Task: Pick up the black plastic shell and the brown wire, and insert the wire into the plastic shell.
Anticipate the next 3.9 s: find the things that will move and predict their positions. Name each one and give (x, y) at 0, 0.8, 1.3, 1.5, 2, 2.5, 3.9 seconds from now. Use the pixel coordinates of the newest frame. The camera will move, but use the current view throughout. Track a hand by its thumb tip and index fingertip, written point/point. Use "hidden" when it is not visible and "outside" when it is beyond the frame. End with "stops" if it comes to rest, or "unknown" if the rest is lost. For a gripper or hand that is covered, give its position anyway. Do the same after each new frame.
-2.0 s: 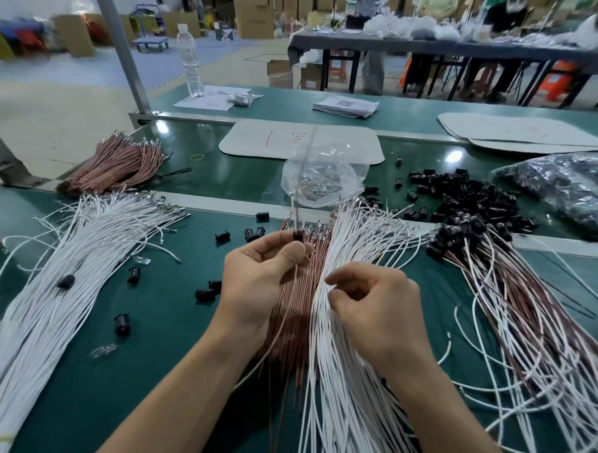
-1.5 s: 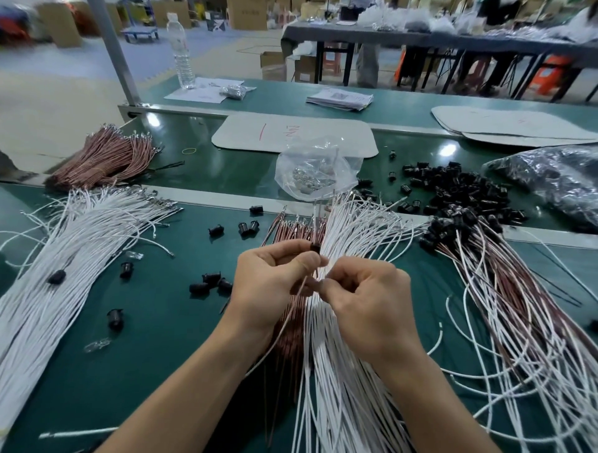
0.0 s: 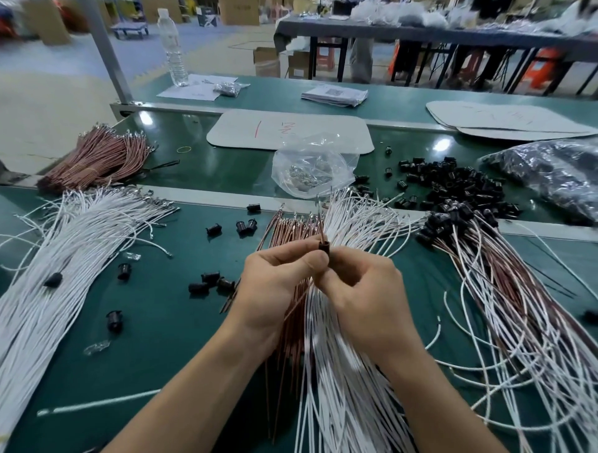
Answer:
black plastic shell: (324, 248) (310, 267) (319, 277) (323, 282) (333, 293) (331, 295) (312, 286)
brown wire: (320, 224) (302, 246) (305, 256) (309, 258) (350, 321) (349, 325) (354, 326)
white wire: (149, 393) (253, 357) (248, 376) (248, 386) (259, 421) (255, 427) (278, 415)
left hand: (327, 260)/(328, 244) (297, 237)/(298, 218) (298, 238)/(302, 236) (306, 244)/(306, 241) (325, 259)/(319, 254) (322, 256)/(322, 250) (307, 243)/(301, 244)
right hand: (314, 268)/(305, 259) (304, 282)/(313, 304) (306, 270)/(307, 267) (310, 266)/(307, 261) (320, 263)/(322, 264) (315, 264)/(319, 268) (333, 199)/(332, 194)

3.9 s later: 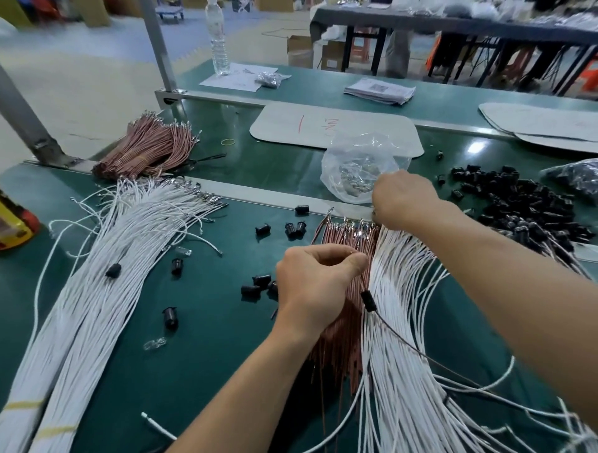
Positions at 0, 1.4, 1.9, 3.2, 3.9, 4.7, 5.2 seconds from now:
black plastic shell: (368, 301) (376, 311) (375, 313) (374, 324) (374, 330) (372, 334) (372, 328)
brown wire: (416, 350) (413, 353) (409, 352) (410, 363) (412, 371) stops
white wire: (332, 434) (319, 451) outside outside outside outside outside
small clear bulb: hidden (373, 250) (381, 265) (384, 267) (383, 271) (382, 270) (377, 281)
left hand: (365, 255)/(359, 255) (379, 264)/(376, 262) (380, 267)/(381, 270) (382, 275)/(379, 265) (389, 276)/(393, 256) (378, 276)/(387, 272) (371, 269)/(380, 274)
right hand: (384, 205)/(386, 202) (379, 242)/(370, 249) (394, 270)/(379, 258) (388, 266)/(387, 263) (389, 271)/(386, 269) (387, 269)/(382, 258) (373, 285)/(377, 279)

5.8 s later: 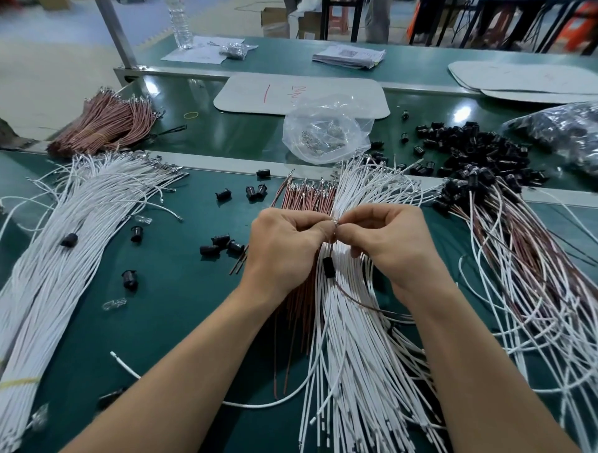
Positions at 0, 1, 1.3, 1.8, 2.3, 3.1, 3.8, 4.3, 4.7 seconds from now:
black plastic shell: (329, 267) (332, 278) (331, 287) (330, 287) (331, 277) (318, 209) (336, 221) (339, 217) (346, 217)
brown wire: (364, 305) (365, 316) (365, 322) (366, 324) (366, 322) (298, 211) (307, 232) (310, 232) (314, 234)
white wire: (278, 403) (277, 419) (274, 432) (272, 431) (270, 427) (172, 248) (185, 283) (185, 289) (186, 288)
small clear bulb: (335, 225) (336, 229) (334, 228) (344, 230) (352, 229) (371, 196) (362, 209) stops
left hand: (333, 220)/(339, 209) (337, 231)/(342, 234) (338, 244)/(342, 248) (340, 250)/(346, 248) (346, 244)/(345, 224) (278, 205)/(296, 201) (333, 225)/(335, 212) (332, 216)/(338, 217) (341, 219)/(344, 214)
right hand: (331, 233)/(335, 226) (335, 236)/(340, 232) (334, 243)/(329, 223) (339, 241)/(332, 231) (347, 239)/(347, 234) (364, 204)/(367, 194) (354, 216)/(358, 206) (351, 219)/(355, 207) (353, 224)/(358, 209)

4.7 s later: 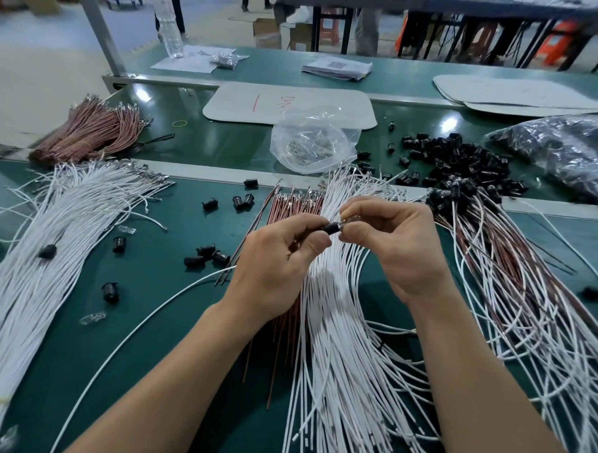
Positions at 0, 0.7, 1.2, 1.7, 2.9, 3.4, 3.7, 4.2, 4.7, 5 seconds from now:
black plastic shell: (331, 228) (328, 237) (328, 234) (325, 237) (325, 238) (326, 241) (328, 237) (326, 242) (319, 233) (320, 238)
small clear bulb: (350, 219) (344, 229) (343, 226) (339, 231) (336, 233) (336, 236) (339, 234) (334, 240) (333, 232) hidden
left hand: (326, 230)/(330, 224) (322, 241)/(332, 236) (323, 242)/(329, 235) (318, 248)/(325, 241) (315, 244)/(325, 240) (320, 245)/(328, 243) (326, 238)/(327, 250) (321, 244)/(319, 255) (305, 235)/(315, 237) (306, 239)/(311, 242)
right hand: (338, 234)/(342, 220) (336, 241)/(335, 231) (333, 237)/(335, 228) (331, 240)/(334, 222) (343, 224)/(321, 230) (338, 229)/(321, 231) (342, 227)/(324, 229) (334, 236)/(316, 236) (339, 230)/(325, 228) (331, 234)/(316, 233)

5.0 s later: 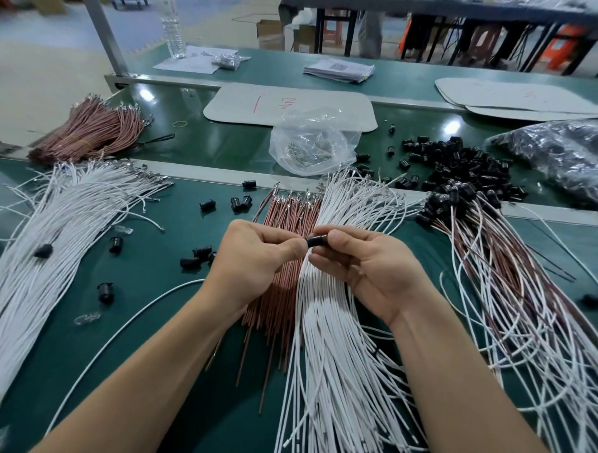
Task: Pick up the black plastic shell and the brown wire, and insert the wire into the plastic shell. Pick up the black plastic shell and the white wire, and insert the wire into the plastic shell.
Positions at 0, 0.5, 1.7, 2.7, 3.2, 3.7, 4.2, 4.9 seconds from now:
black plastic shell: (317, 241) (323, 238) (322, 238) (338, 211) (410, 201) (470, 194) hidden hidden
brown wire: hidden hidden hidden (320, 219) (509, 157) hidden hidden hidden
white wire: (157, 300) (160, 299) (158, 300) (162, 297) (394, 167) (509, 306) hidden hidden
left hand: (304, 242)/(308, 245) (316, 242)/(317, 251) (326, 237)/(308, 250) (312, 226)/(315, 224) (289, 202)/(298, 203) outside/(570, 432) (350, 237)/(356, 203) (331, 246)/(347, 222)
right hand: (328, 237)/(313, 236) (333, 229)/(322, 232) (328, 227)/(315, 235) (334, 219)/(323, 217) (504, 110)/(494, 107) (474, 184)/(471, 187) (377, 249)/(386, 271) (346, 267)/(346, 277)

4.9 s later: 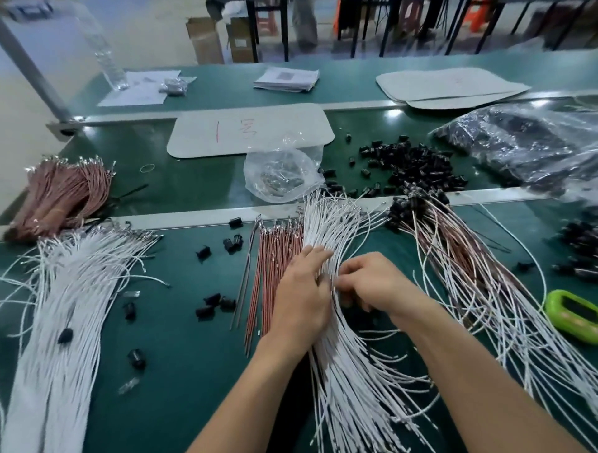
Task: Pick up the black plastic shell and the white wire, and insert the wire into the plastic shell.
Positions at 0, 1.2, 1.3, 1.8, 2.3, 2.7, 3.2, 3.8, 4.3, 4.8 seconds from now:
white wire: hidden (377, 203) (389, 203) (352, 249) (355, 243) (370, 240) (380, 242) (347, 269) (366, 242) (297, 277)
black plastic shell: (227, 304) (227, 304) (227, 304) (229, 296) (230, 288) (301, 297) (324, 299) (325, 300) (386, 219) (384, 217)
left hand: (322, 268)/(330, 244) (302, 279)/(315, 276) (294, 279)/(305, 273) (294, 296)/(297, 287) (237, 286)/(241, 277) (310, 305)/(309, 283) (332, 306)/(332, 285) (331, 315)/(333, 274) (274, 325)/(297, 305) (163, 350)/(194, 323)
right hand: (337, 283)/(340, 294) (377, 192)/(367, 187) (386, 197)/(377, 192) (337, 270)/(331, 272) (342, 260)/(333, 264) (357, 247)/(356, 248) (362, 256)/(366, 255) (331, 303)/(330, 292) (386, 214)/(390, 212) (385, 216)/(382, 205)

